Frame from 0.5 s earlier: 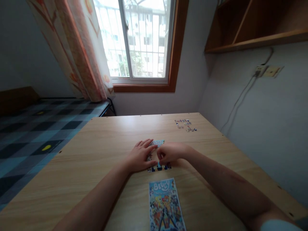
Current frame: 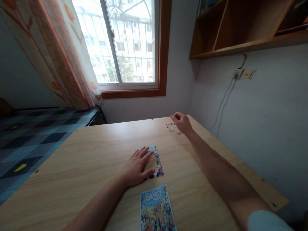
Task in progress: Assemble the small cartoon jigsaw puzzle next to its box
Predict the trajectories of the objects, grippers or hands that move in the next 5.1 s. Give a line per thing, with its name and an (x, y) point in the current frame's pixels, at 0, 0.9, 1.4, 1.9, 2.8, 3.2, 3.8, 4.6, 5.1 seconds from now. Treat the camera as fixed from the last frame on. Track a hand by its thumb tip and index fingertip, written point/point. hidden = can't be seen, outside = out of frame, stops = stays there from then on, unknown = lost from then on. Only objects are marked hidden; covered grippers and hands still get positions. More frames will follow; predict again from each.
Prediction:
small dark blue jigsaw piece: (168, 127) (168, 127) (168, 127) hidden hidden (166, 149) (171, 156) (158, 163) (154, 171)
left hand: (154, 171)/(154, 152) (154, 173)/(155, 153) (151, 164)/(152, 151) (144, 152)/(146, 146) (138, 148)/(140, 145) (137, 150)/(141, 149) (141, 156)/(145, 153) (151, 172)/(152, 156) (152, 176)/(153, 157)
right hand: (172, 118)/(173, 122) (189, 126)/(187, 125) (169, 130)/(169, 125) (165, 134)/(164, 131) (167, 149)/(160, 141) (171, 150)/(164, 149) (172, 158)/(172, 157) (160, 163)/(158, 163) (155, 171)/(155, 172)

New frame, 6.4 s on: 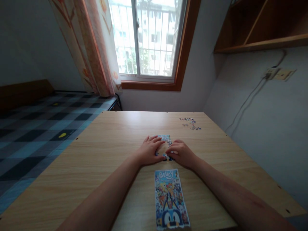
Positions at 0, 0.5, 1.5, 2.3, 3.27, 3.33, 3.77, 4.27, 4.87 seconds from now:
small navy and white jigsaw piece: (193, 119) (193, 119) (193, 119) (193, 119) (193, 119) (193, 119) (193, 119) (196, 121) (200, 123)
left hand: (164, 159)/(166, 142) (164, 153)/(166, 141) (165, 156)/(173, 156) (165, 155)/(173, 155) (166, 150)/(172, 147) (164, 146)/(170, 143) (145, 130)/(148, 129) stops
right hand: (167, 154)/(166, 155) (175, 142)/(172, 133) (172, 150)/(169, 138) (175, 143)/(171, 138) (189, 142)/(185, 131) (192, 138)/(190, 128) (200, 119)/(196, 118) unknown

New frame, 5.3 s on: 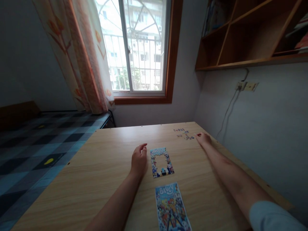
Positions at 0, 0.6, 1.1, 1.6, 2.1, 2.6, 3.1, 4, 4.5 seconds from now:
small navy and white jigsaw piece: (197, 137) (198, 144) (196, 149) (193, 150) (192, 151) (189, 154) (170, 162) (170, 161) (168, 165)
left hand: (145, 147)/(147, 144) (145, 147)/(148, 145) (145, 147)/(148, 145) (145, 147)/(148, 145) (146, 148)/(149, 147) (148, 150)/(150, 148) (166, 166)/(167, 163) (156, 171)/(157, 171) (158, 172)/(158, 172)
right hand: (197, 136)/(198, 136) (199, 143)/(199, 143) (199, 149)/(196, 146) (197, 149)/(191, 146) (193, 152)/(193, 152) (190, 157)/(187, 155) (168, 163)/(168, 162) (169, 161)/(167, 164) (168, 166)/(166, 168)

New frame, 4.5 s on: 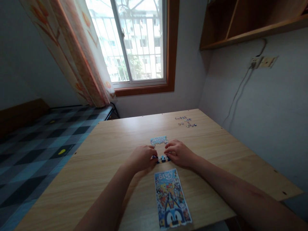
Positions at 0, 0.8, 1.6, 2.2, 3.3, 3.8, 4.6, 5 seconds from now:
left hand: (156, 159)/(157, 159) (156, 157)/(153, 157) (156, 151)/(152, 139) (159, 152)/(154, 139) (155, 147)/(153, 139) stops
right hand: (167, 154)/(164, 156) (164, 160)/(161, 160) (171, 145)/(171, 136) (169, 144)/(170, 134) (197, 123)/(195, 117) (198, 124)/(195, 124) (197, 126)/(194, 123) (198, 127)/(196, 126)

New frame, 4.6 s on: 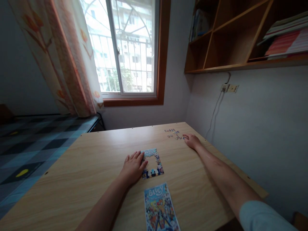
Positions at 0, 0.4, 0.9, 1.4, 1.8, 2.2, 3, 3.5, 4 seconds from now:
small blue and white jigsaw piece: (183, 138) (185, 139) (186, 139) (186, 138) (172, 145) (162, 148) stops
right hand: (186, 139)/(183, 136) (186, 140)/(185, 139) (186, 140)/(186, 139) (187, 140)/(185, 138) (173, 145)/(174, 144) (163, 148)/(163, 148) (184, 136)/(182, 133) (181, 133)/(180, 131) (177, 133)/(177, 131)

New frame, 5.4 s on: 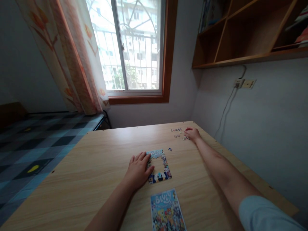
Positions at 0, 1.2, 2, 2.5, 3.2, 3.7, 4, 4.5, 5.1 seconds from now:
small blue and white jigsaw piece: (170, 150) (170, 150) (170, 150) (170, 149) (170, 148) (171, 153) (173, 155) (164, 155) (160, 164)
left hand: (152, 166)/(150, 155) (159, 177)/(154, 155) (160, 177)/(155, 156) (157, 172)/(155, 155) (159, 175)/(160, 174) (159, 175)/(160, 172) (154, 164)/(156, 160) (153, 161)/(156, 157) (161, 171)/(162, 168)

